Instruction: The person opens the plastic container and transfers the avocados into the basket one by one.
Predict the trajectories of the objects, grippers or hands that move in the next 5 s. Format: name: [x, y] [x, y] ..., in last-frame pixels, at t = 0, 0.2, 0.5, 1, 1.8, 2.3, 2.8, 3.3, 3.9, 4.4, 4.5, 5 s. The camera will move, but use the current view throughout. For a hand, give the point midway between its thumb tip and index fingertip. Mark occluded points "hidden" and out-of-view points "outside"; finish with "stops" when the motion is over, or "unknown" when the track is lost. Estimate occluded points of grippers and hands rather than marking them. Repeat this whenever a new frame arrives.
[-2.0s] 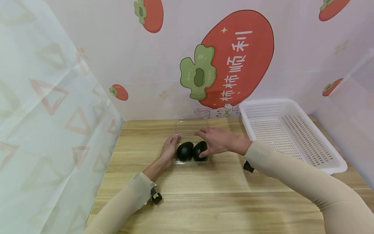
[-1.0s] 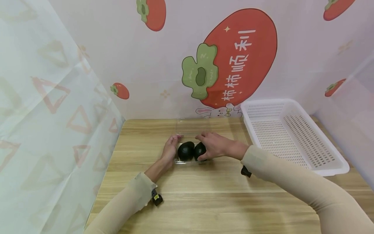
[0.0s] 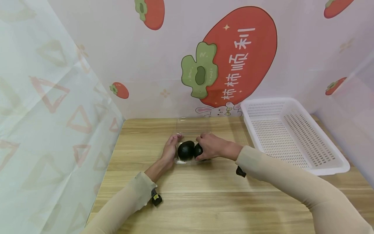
dark green avocado: [200, 151] [199, 151] [199, 151] [198, 150] [198, 150] [198, 149] [198, 148] [200, 146] [201, 143] [204, 142] [205, 142] [211, 139]
right hand: [197, 152] [197, 152] [197, 152] [197, 154] [196, 153] [196, 152] [195, 150] [196, 147] [197, 145] [199, 143] [200, 143] [206, 140]

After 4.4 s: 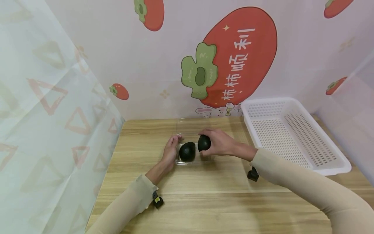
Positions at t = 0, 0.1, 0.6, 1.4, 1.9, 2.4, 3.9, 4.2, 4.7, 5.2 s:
dark green avocado: [205, 143] [205, 143] [211, 139] [225, 131] [237, 123] [250, 114] [270, 116] [269, 117] [271, 120] [272, 124]
right hand: [199, 144] [200, 144] [206, 141] [220, 132] [231, 124] [245, 114] [266, 114] [265, 116] [267, 118] [269, 123]

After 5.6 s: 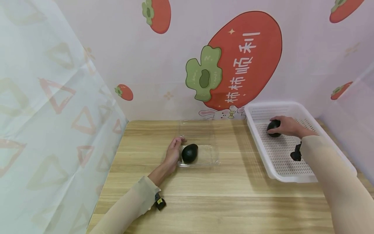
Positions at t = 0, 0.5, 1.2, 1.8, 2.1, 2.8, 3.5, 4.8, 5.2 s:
right hand: [271, 127] [271, 127] [272, 125] [274, 122] [277, 119] [277, 112] [265, 111] [237, 124] [233, 128]

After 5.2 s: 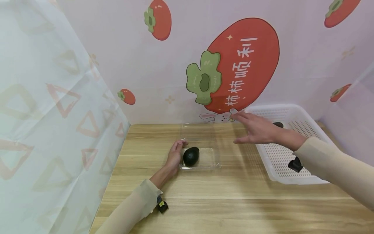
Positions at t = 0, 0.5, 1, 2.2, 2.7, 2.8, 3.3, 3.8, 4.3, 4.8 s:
right hand: [233, 130] [228, 134] [225, 136] [212, 143] [207, 146] [205, 146] [201, 148] [199, 150] [196, 153] [193, 154]

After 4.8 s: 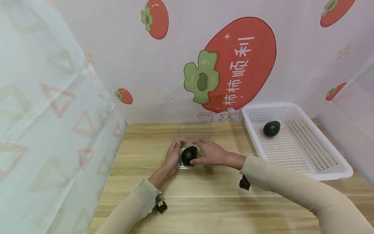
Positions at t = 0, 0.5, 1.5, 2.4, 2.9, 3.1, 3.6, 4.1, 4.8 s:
right hand: [191, 153] [189, 154] [185, 156] [181, 156] [180, 157] [180, 157] [181, 157] [181, 156] [184, 156]

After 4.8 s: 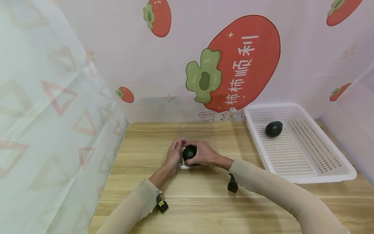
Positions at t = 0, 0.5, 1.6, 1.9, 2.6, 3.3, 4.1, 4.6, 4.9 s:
dark green avocado: [190, 153] [192, 153] [196, 149] [198, 148] [202, 146] [211, 144] [220, 141] [225, 138] [229, 136]
right hand: [185, 155] [187, 154] [190, 151] [192, 149] [197, 147] [205, 146] [215, 142] [220, 139] [225, 136]

